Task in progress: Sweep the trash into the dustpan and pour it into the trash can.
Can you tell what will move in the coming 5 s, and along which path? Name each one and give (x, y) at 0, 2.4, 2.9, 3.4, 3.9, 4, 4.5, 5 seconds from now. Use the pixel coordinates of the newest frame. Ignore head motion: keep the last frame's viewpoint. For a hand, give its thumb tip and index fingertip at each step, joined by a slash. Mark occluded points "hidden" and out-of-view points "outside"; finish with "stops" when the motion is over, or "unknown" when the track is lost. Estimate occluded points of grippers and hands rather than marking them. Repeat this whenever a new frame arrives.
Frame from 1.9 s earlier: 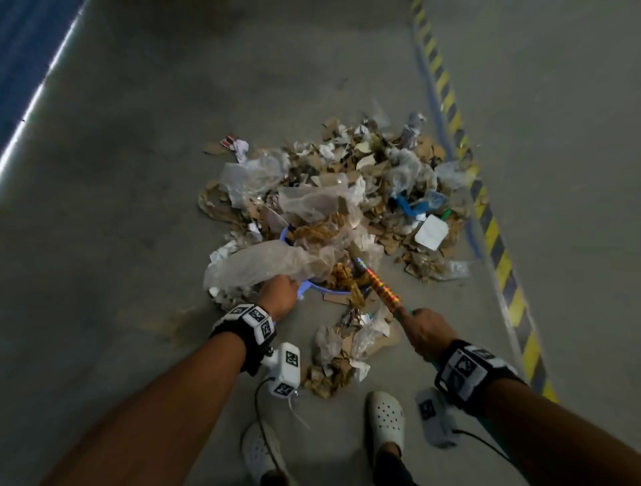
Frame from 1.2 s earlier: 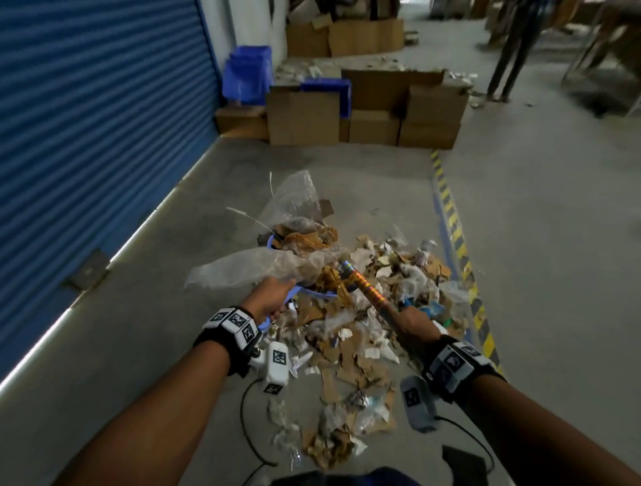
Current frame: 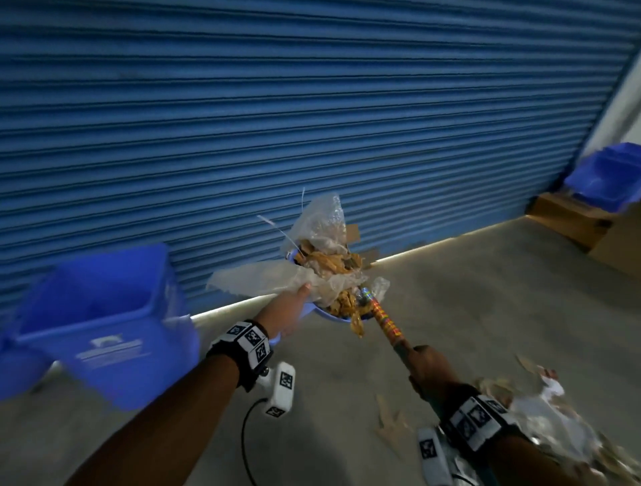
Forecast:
blue plastic dustpan: (325, 293) hidden hidden (44, 272) (43, 264) (43, 264) (42, 288) (114, 257)
grass broom with colorful handle: (382, 319) hidden (150, 246) (141, 270) (142, 278) (145, 283) (144, 304) (189, 310)

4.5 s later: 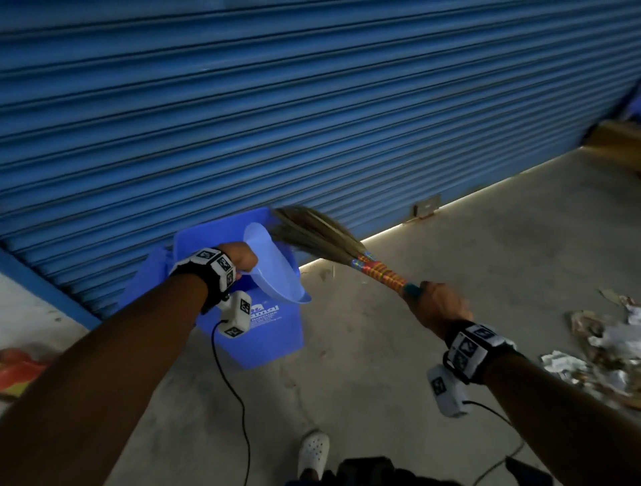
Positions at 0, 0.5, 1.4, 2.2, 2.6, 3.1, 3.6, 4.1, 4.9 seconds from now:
blue plastic dustpan: (272, 265) (304, 225) (364, 318) (331, 278) (373, 280) (508, 334) (602, 375) (564, 341) (625, 365)
grass broom with colorful handle: (379, 273) (395, 274) (460, 397) (357, 278) (415, 315) (569, 425) outside (606, 409) outside
pile of cardboard, paper and plastic scraps: (606, 356) (606, 356) (606, 356) (606, 356) (606, 356) (606, 356) outside outside outside
left hand: (248, 267)/(244, 269) (292, 235)/(288, 235) (358, 327)/(349, 331) (326, 287)/(322, 295) (364, 288)/(361, 291) (488, 338)/(483, 338) (568, 362)/(568, 361) (539, 326)/(540, 325) (606, 339)/(603, 337)
right hand: (404, 289)/(424, 297) (410, 292)/(426, 320) (459, 425)/(468, 426) (363, 285)/(367, 297) (423, 325)/(429, 337) (576, 441)/(576, 462) outside (604, 424)/(597, 433) outside

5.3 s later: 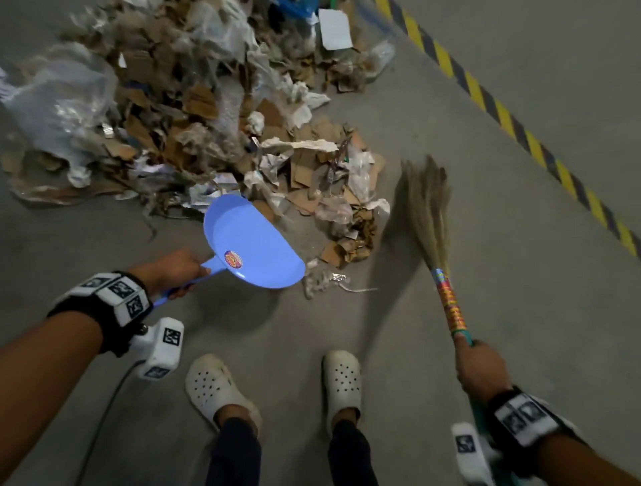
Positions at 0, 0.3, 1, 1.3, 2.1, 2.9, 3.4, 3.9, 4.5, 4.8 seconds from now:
blue plastic dustpan: (251, 245) (252, 254) (256, 348) (259, 325) (189, 142) (202, 226) (248, 187) (254, 128) hidden hidden
grass broom with colorful handle: (447, 296) (358, 271) (434, 362) (422, 280) (437, 136) (339, 167) (302, 171) (319, 120) hidden hidden
pile of cardboard, paper and plastic scraps: (200, 105) (220, 128) (223, 186) (230, 168) outside (208, 78) (214, 57) outside stops
left hand: (204, 273)/(198, 282) (213, 285)/(211, 294) (210, 380)/(203, 395) (212, 354)/(206, 366) (121, 153)/(112, 161) (182, 255)/(181, 267) (233, 203)/(228, 214) (235, 151)/(233, 171) unknown
right hand: (453, 331)/(456, 361) (372, 304)/(376, 322) (491, 385)/(511, 395) (462, 298)/(481, 308) (469, 166)/(483, 198) (359, 181)/(373, 199) (319, 185)/(335, 205) (346, 132)/(366, 156) unknown

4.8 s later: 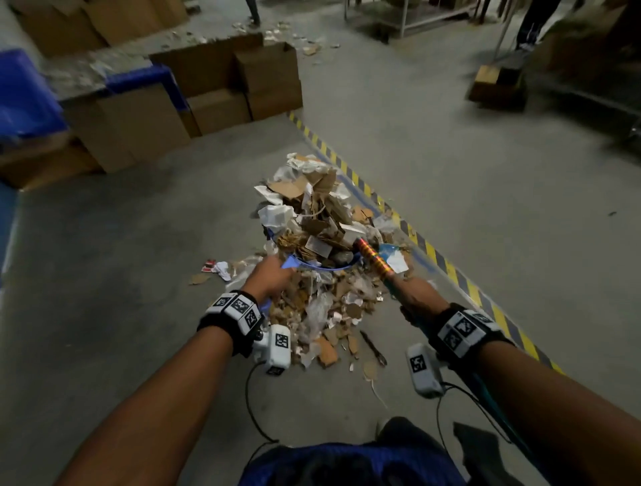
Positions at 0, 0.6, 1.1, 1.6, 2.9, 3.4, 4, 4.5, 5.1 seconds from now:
blue plastic dustpan: (316, 248) (292, 240) (112, 349) outside hidden hidden hidden hidden outside
grass broom with colorful handle: (373, 258) (356, 234) (211, 313) outside hidden hidden hidden hidden outside
left hand: (294, 268)/(290, 275) (274, 272)/(268, 286) (86, 422)/(77, 446) unknown
right hand: (383, 270)/(397, 298) (370, 246)/(392, 273) (232, 328)/(275, 349) outside unknown

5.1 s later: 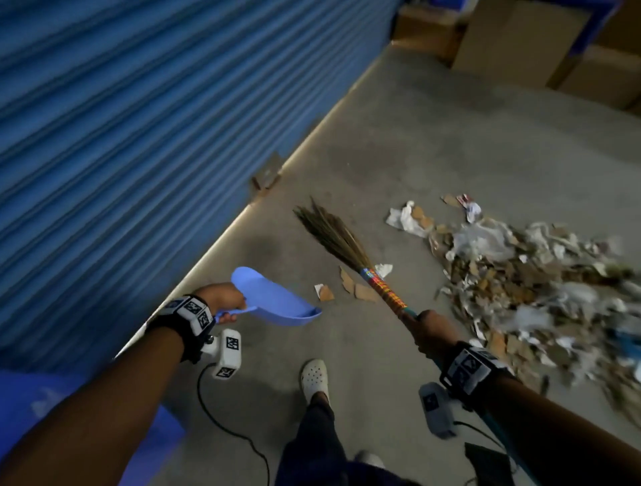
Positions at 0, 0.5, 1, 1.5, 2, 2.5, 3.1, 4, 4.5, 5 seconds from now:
blue plastic dustpan: (273, 300) (247, 245) (306, 269) (401, 255) (418, 214) (393, 199) (475, 241) (531, 296) (524, 299) (444, 265)
grass broom with colorful handle: (381, 288) (341, 289) (369, 319) (491, 314) (485, 255) (432, 237) (530, 309) (607, 397) (558, 382) (552, 372)
pile of cardboard, paper and plastic scraps: (541, 296) (541, 296) (541, 296) (505, 246) (537, 237) (499, 228) (554, 258) (577, 296) (567, 295) (540, 293)
left hand: (236, 306)/(237, 310) (227, 227)/(221, 225) (290, 277)/(291, 280) (379, 258)/(381, 260) (397, 213)/(396, 215) (375, 194)/(378, 196) (453, 233)/(455, 236) (513, 286)/(510, 285) (506, 292)/(499, 292) (433, 255)/(431, 253)
right hand: (400, 310)/(414, 335) (352, 304)/(365, 324) (380, 332)/(387, 341) (491, 337)/(487, 352) (486, 271)/(484, 283) (437, 248)/(437, 257) (529, 323)/(522, 335) (601, 407)/(583, 412) (563, 398)/(550, 413) (550, 381)/(536, 394)

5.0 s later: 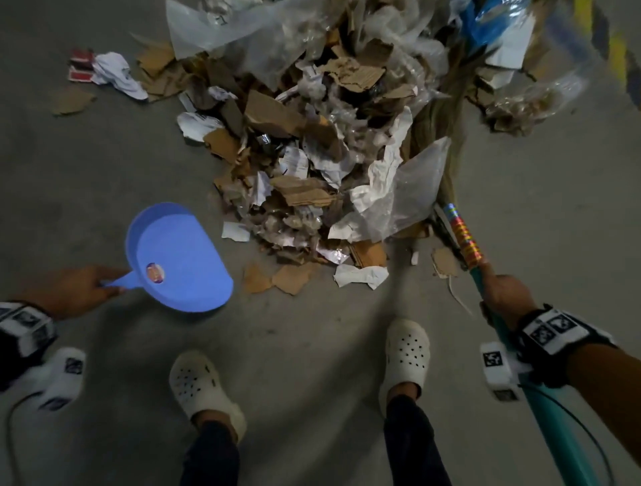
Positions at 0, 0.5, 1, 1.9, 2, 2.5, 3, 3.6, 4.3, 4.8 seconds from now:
blue plastic dustpan: (176, 260) (338, 218) (361, 184) hidden hidden hidden hidden hidden hidden hidden
grass broom with colorful handle: (461, 233) (433, 217) (455, 212) hidden hidden hidden hidden hidden hidden hidden
pile of cardboard, paper and plastic scraps: (325, 110) (333, 100) (317, 47) (317, 47) (317, 47) (317, 47) (317, 47) hidden hidden hidden
left hand: (129, 292)/(128, 280) (315, 233)/(312, 227) (328, 217)/(319, 204) unknown
right hand: (475, 260)/(476, 298) (452, 243)/(459, 277) (474, 252)/(475, 297) unknown

